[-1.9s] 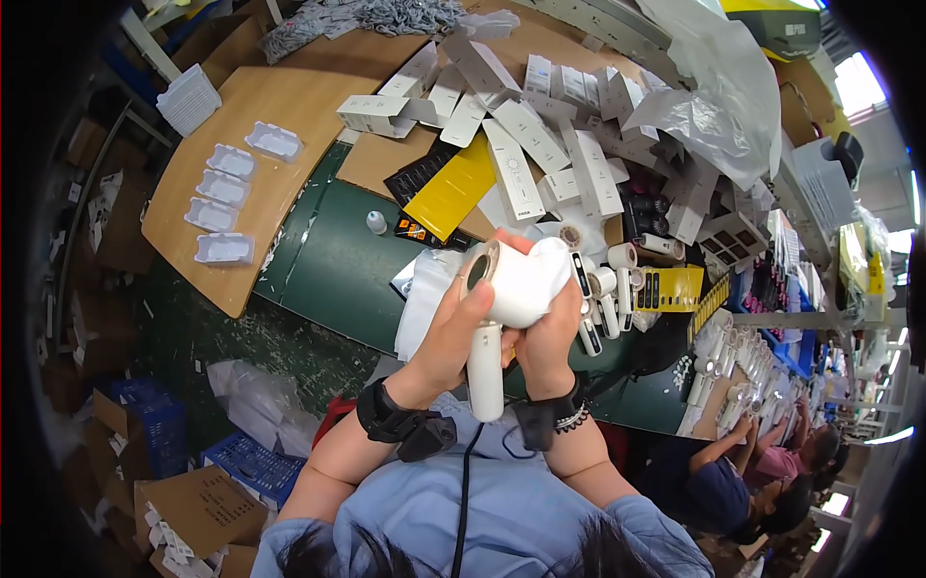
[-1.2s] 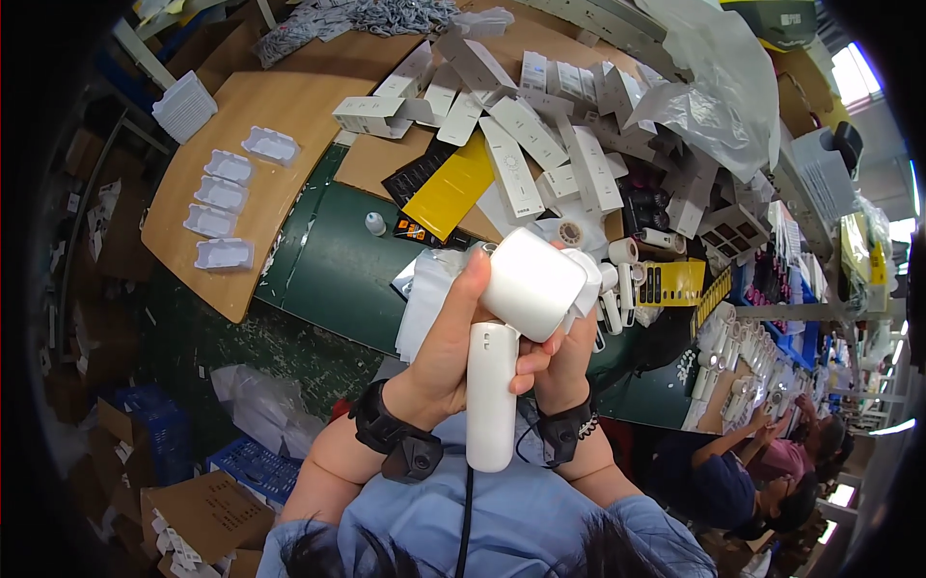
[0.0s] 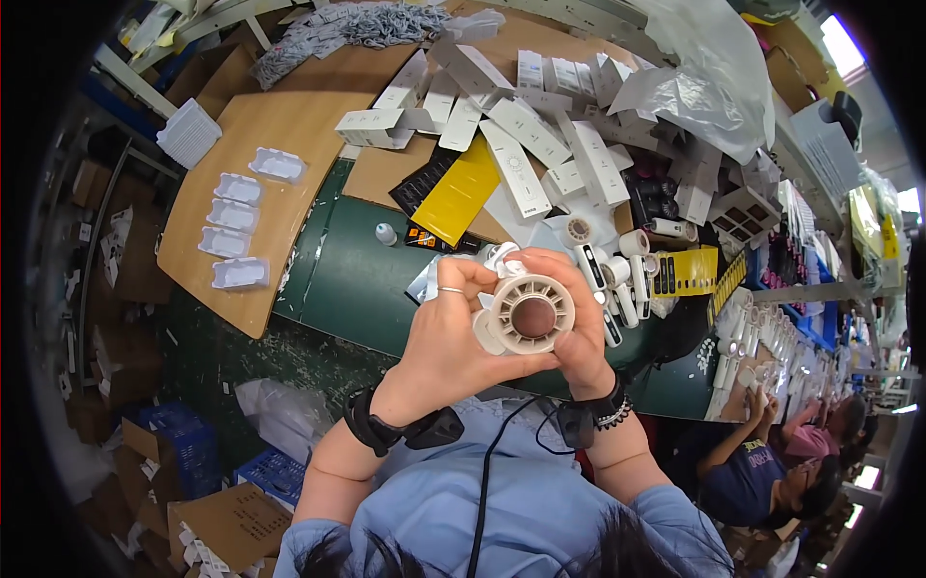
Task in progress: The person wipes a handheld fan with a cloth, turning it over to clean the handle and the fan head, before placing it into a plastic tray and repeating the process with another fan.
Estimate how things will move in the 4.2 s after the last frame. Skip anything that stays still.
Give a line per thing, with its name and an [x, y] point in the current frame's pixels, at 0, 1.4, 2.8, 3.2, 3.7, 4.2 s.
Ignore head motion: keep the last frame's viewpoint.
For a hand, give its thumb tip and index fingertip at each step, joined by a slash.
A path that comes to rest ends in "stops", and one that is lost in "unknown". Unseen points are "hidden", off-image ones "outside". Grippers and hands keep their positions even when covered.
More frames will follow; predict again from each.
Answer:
white handheld fan: [521, 314] [504, 322] [499, 305] [486, 298] [487, 317] [519, 318]
crumpled white cloth: [503, 260] [578, 256] [575, 272] [536, 314] [536, 376] [534, 395]
left hand: [549, 357]/[492, 276] [516, 346]/[509, 293] [484, 352]/[454, 276] [492, 342]/[463, 266] [505, 363]/[488, 284] [531, 350]/[519, 306]
right hand: [562, 321]/[524, 262] [601, 283]/[589, 259] [551, 274]/[559, 260] [528, 308]/[532, 298] [538, 366]/[517, 352] [515, 376]/[502, 362]

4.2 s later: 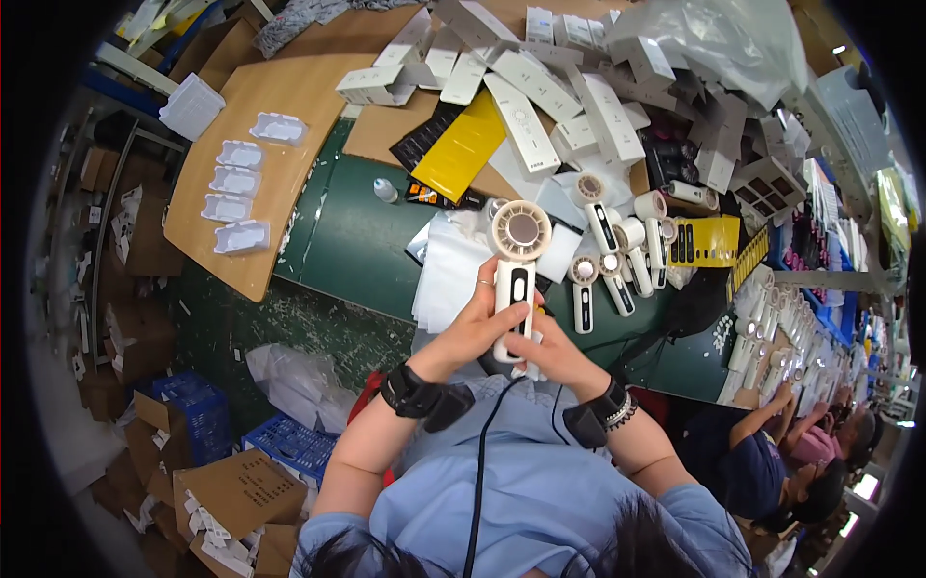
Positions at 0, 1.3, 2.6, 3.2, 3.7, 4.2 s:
white handheld fan: [517, 275] [576, 285] [572, 293] [529, 257] [528, 260] [516, 258]
crumpled white cloth: [531, 361] [609, 377] [638, 396] [604, 357] [609, 322] [594, 293]
left hand: [527, 310]/[518, 262] [467, 307]/[459, 308] [575, 319]/[612, 265] [534, 248]/[544, 236] [544, 255]/[544, 240] [521, 240]/[522, 238]
right hand: [509, 338]/[498, 323] [616, 301]/[594, 329] [634, 308]/[630, 345] [638, 319]/[595, 323] [592, 320]/[592, 304] [613, 275]/[597, 263]

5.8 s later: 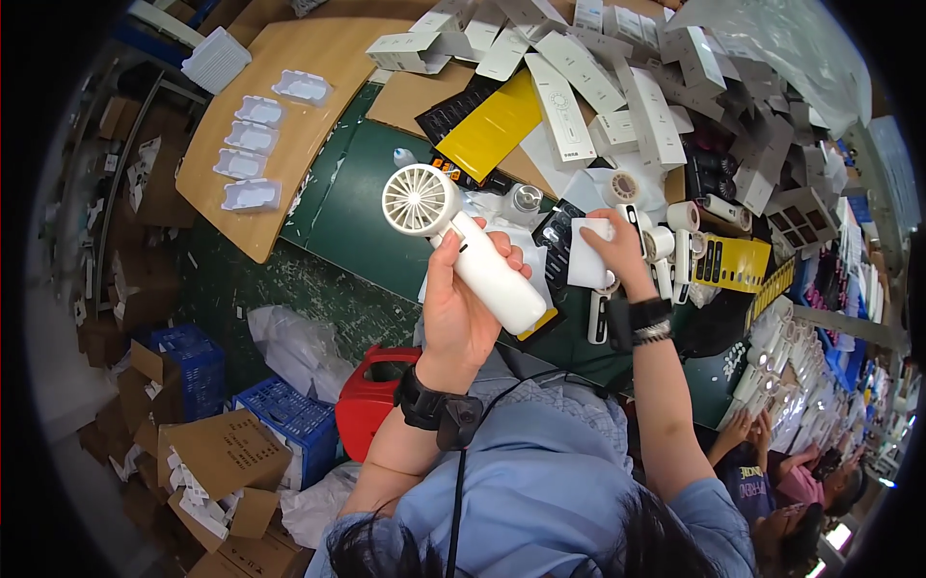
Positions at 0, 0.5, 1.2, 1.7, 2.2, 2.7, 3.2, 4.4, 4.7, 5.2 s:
white handheld fan: [463, 246] [523, 255] [506, 241] [483, 250] [481, 247] [478, 242] [477, 238] [552, 234] [541, 230] [558, 244]
white sponge block: [589, 253] [587, 294] [620, 324] [561, 324] [601, 299] [604, 280] [645, 279] [598, 309] [598, 328] [622, 340]
left hand: [446, 232]/[484, 222] [572, 270]/[547, 239] [487, 214]/[525, 217] [462, 220]/[488, 217] [446, 224]/[487, 220] [444, 224]/[485, 215] [424, 222]/[488, 203] [502, 229]/[562, 225] [497, 202]/[567, 210] [512, 206]/[585, 229]
right hand: [583, 236]/[596, 215] [581, 278]/[595, 234] [611, 365]/[615, 310] [577, 332]/[566, 294] [589, 330]/[584, 288] [595, 316]/[585, 279] [639, 298]/[641, 238] [601, 334]/[584, 295] [603, 364]/[594, 326] [625, 380]/[618, 339]

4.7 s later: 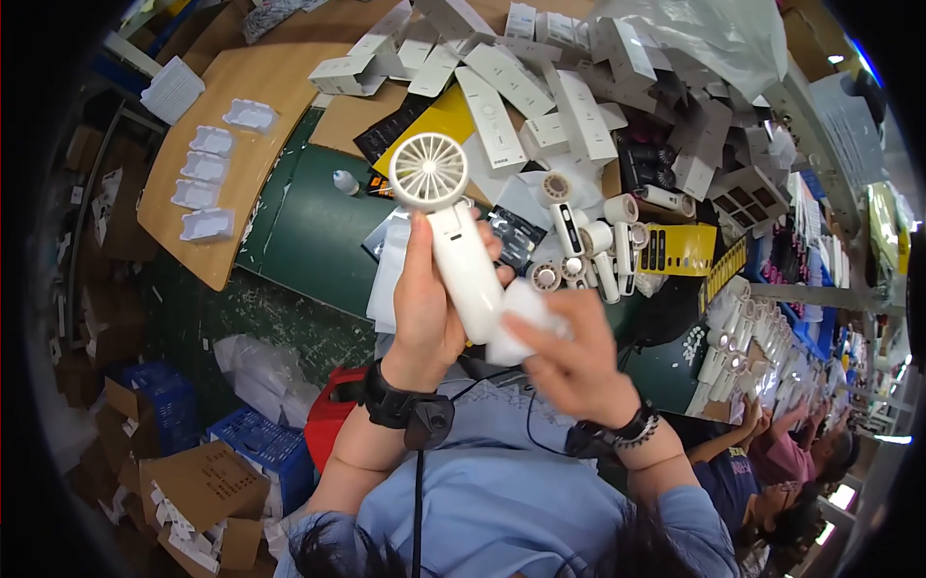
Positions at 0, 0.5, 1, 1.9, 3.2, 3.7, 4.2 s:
white handheld fan: [454, 234] [465, 245] [455, 252] [424, 264] [456, 260] [450, 256] [445, 258]
crumpled white cloth: hidden hidden hidden hidden [451, 354] [536, 326] [463, 368]
white sponge block: [521, 322] [546, 329] [494, 362] [511, 235] [510, 244] stops
left hand: [411, 213]/[477, 214] [420, 214]/[490, 228] [415, 237]/[471, 232] [388, 240]/[450, 231] [419, 238]/[481, 238] [410, 224]/[495, 214] [400, 224]/[476, 218]
right hand: [530, 356]/[512, 319] [549, 369]/[531, 328] [508, 375]/[473, 350] [512, 237]/[513, 217] [501, 367]/[464, 378] [552, 340]/[539, 360] [502, 374]/[477, 389]

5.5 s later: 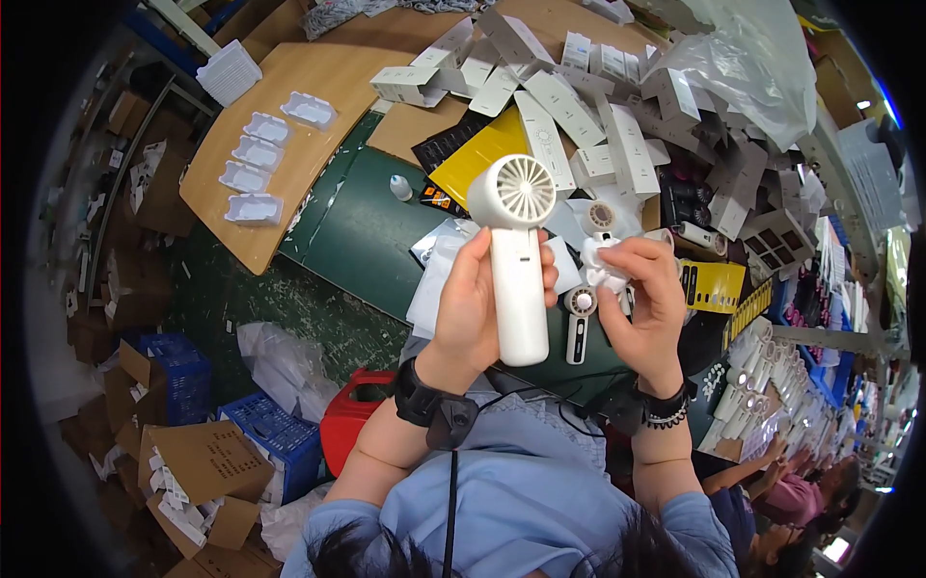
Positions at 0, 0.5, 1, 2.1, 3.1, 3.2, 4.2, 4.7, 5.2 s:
white handheld fan: [517, 254] [511, 243] [500, 271] [552, 330] [554, 343] [549, 347] [493, 327] [455, 305] [378, 281]
crumpled white cloth: [603, 263] [516, 286] [521, 361] [581, 399] [581, 404] [580, 404] [539, 387] hidden hidden
translucent white bag: hidden hidden hidden [468, 293] [471, 293] [471, 293] [478, 309] [461, 310] [386, 285]
left hand: [478, 224]/[542, 235] [485, 222]/[526, 217] [487, 254]/[507, 254] [471, 347]/[480, 328] [476, 321]/[476, 319] [478, 321]/[477, 319] [501, 350]/[511, 342] [477, 385]/[479, 382] [407, 295]/[414, 282]
right hand: [608, 287]/[600, 264] [554, 288]/[540, 284] [556, 353]/[545, 358] [563, 374]/[560, 378] [561, 378]/[554, 384] [556, 378]/[549, 384] [512, 358]/[504, 363] [475, 342]/[465, 343] [414, 321]/[409, 313]

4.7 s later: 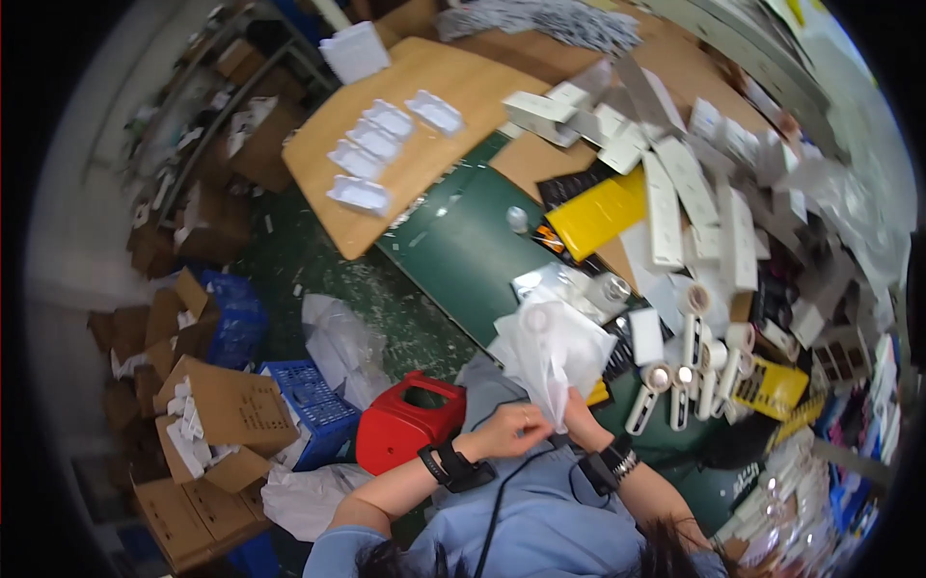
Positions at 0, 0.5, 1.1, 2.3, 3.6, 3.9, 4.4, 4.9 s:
white handheld fan: [547, 351] [483, 310] [434, 115] [425, 106] [568, 164] stops
white handheld fan: [647, 396] [647, 396] [647, 396] [647, 396] [649, 380] [647, 376] [656, 378] [645, 375]
crumpled white cloth: hidden hidden hidden hidden [704, 437] [685, 405] [671, 462] [668, 449]
translucent white bag: [551, 357] [486, 315] [433, 114] [425, 106] [568, 164] stops
left hand: [542, 430]/[544, 427] [502, 327]/[511, 316] [449, 112]/[450, 109] [446, 116]/[439, 106] [657, 352]/[690, 394] [657, 351]/[689, 375] [676, 361]/[703, 394] [661, 354]/[689, 385]
right hand: [549, 386]/[539, 385] [501, 354]/[497, 343] [561, 373]/[567, 385] [613, 400]/[620, 402] [701, 448]/[721, 427] [672, 422]/[679, 411] [666, 469]/[676, 463] [653, 442]/[666, 436]

